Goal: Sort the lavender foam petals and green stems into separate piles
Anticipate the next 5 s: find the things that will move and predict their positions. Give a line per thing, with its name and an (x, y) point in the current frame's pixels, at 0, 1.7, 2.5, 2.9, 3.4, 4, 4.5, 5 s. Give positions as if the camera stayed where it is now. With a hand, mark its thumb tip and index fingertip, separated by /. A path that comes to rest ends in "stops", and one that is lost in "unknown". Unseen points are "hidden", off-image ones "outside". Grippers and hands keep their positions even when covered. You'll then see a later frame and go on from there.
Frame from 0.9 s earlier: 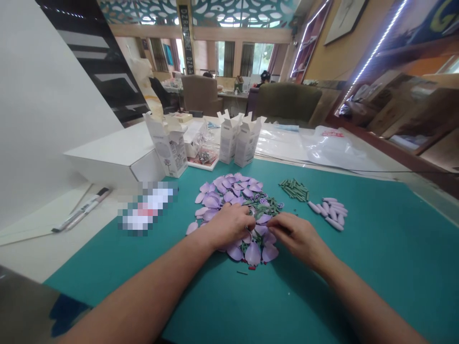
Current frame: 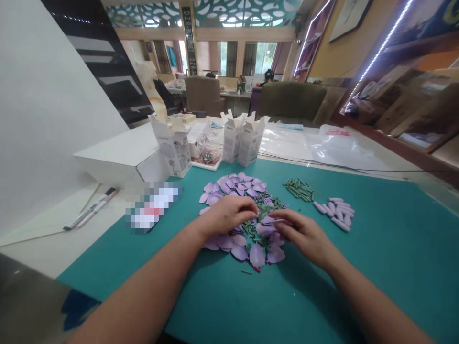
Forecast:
lavender foam petal: (269, 220) hidden (300, 209) (295, 211) (292, 214) (292, 219) (314, 224) (330, 228)
left hand: (255, 219)/(257, 222) (282, 237)/(282, 241) (266, 230)/(264, 231) (272, 236)/(267, 235) (270, 223)/(264, 226) (283, 228)/(284, 235) (259, 204)/(258, 208) (241, 192)/(239, 198)
right hand: (273, 225)/(268, 221) (275, 223)/(266, 219) (289, 208)/(285, 205) (283, 211)/(279, 207) (287, 202)/(278, 206) (278, 218)/(268, 216) (358, 203)/(357, 200) (324, 225)/(322, 226)

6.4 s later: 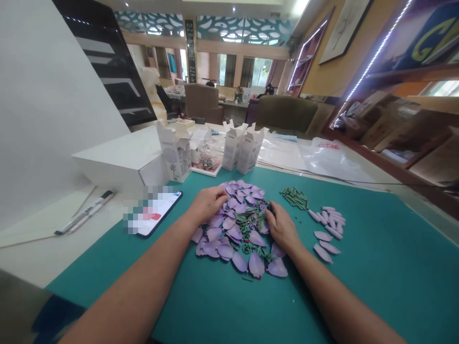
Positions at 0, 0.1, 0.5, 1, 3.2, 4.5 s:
left hand: (227, 197)/(227, 201) (228, 197)/(228, 202) (225, 214)/(224, 216) (221, 224)/(217, 220) (192, 238)/(197, 234) (189, 238)/(195, 237)
right hand: (266, 211)/(267, 201) (259, 211)/(261, 200) (243, 207)/(243, 196) (248, 289)/(250, 226) (313, 227)/(314, 230) (273, 217)/(266, 217)

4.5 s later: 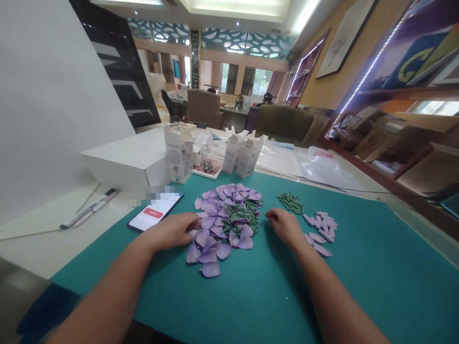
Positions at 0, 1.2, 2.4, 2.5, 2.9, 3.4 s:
lavender foam petal: hidden hidden (200, 206) (207, 201) (257, 241) (315, 236)
left hand: (190, 236)/(195, 235) (209, 210)/(201, 214) (197, 205)/(200, 207) (208, 203)/(210, 206) (254, 244)/(253, 241) (209, 195)/(208, 200)
right hand: (270, 219)/(263, 219) (316, 230)/(314, 228) unknown

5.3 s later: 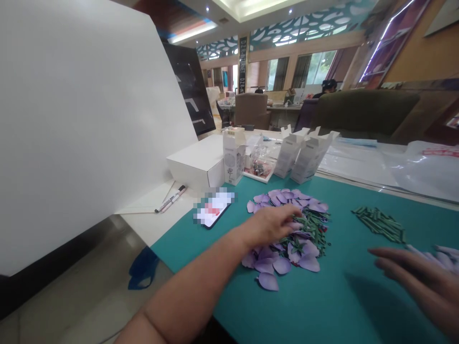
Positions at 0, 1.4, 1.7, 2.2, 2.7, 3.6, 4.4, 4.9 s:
left hand: (296, 228)/(302, 218) (253, 195)/(258, 196) (256, 204)/(261, 204) (259, 214)/(266, 219) (260, 199)/(265, 200) (276, 189)/(273, 185) (276, 183)/(274, 179) (358, 260)/(353, 251)
right hand: (381, 260)/(371, 255) (421, 267)/(422, 277) (418, 263)/(414, 268) (412, 262)/(408, 267) (413, 260)/(408, 264) (423, 261)/(415, 263) unknown

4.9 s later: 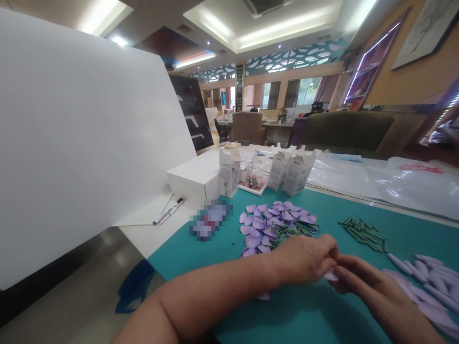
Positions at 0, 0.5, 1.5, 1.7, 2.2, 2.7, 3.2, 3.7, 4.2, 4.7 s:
lavender foam petal: (331, 275) (334, 269) (426, 289) (424, 293) hidden hidden hidden hidden hidden hidden
lavender foam petal: hidden hidden hidden hidden hidden hidden (298, 210) (351, 270) (425, 272) hidden
left hand: (338, 266)/(335, 259) (254, 216)/(250, 213) (275, 210)/(274, 213) (271, 208)/(272, 210) (279, 201)/(276, 197) (279, 200)/(275, 195) (295, 205)/(297, 204) (348, 260)/(347, 259) (301, 222)/(302, 226) (271, 200)/(275, 202)
right hand: (332, 269)/(324, 265) (342, 267)/(338, 269) (444, 289)/(428, 285) (437, 291)/(423, 288) (425, 271)/(415, 272) (417, 267)/(408, 268) (394, 264)/(385, 264) (354, 269)/(349, 270) (441, 274)/(437, 280) (425, 280)/(416, 284)

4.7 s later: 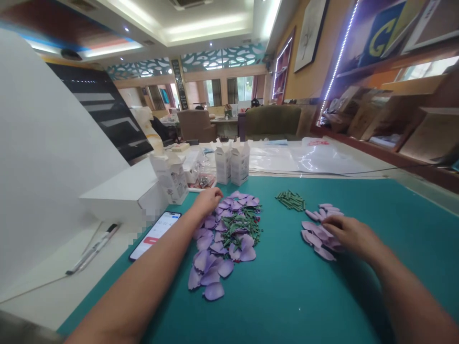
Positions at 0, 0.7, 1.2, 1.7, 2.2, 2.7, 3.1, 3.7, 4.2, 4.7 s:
lavender foam petal: hidden hidden hidden hidden hidden hidden hidden hidden (226, 217) (275, 232)
left hand: (218, 198)/(223, 199) (213, 199)/(217, 200) (223, 205)/(220, 204) (232, 229)/(236, 220) (234, 236)/(242, 232) (226, 224)/(227, 227) (232, 222)/(230, 224) (226, 221)/(232, 221) (223, 216)/(225, 214) (268, 237)/(268, 239)
right hand: (324, 225)/(321, 229) (323, 218)/(320, 223) (321, 219)/(319, 223) (320, 220)/(320, 223) (317, 221)/(317, 225) (314, 220)/(315, 225) (315, 220)/(314, 225) (313, 222)/(312, 226) (305, 223)/(304, 227) (273, 234)/(269, 237)

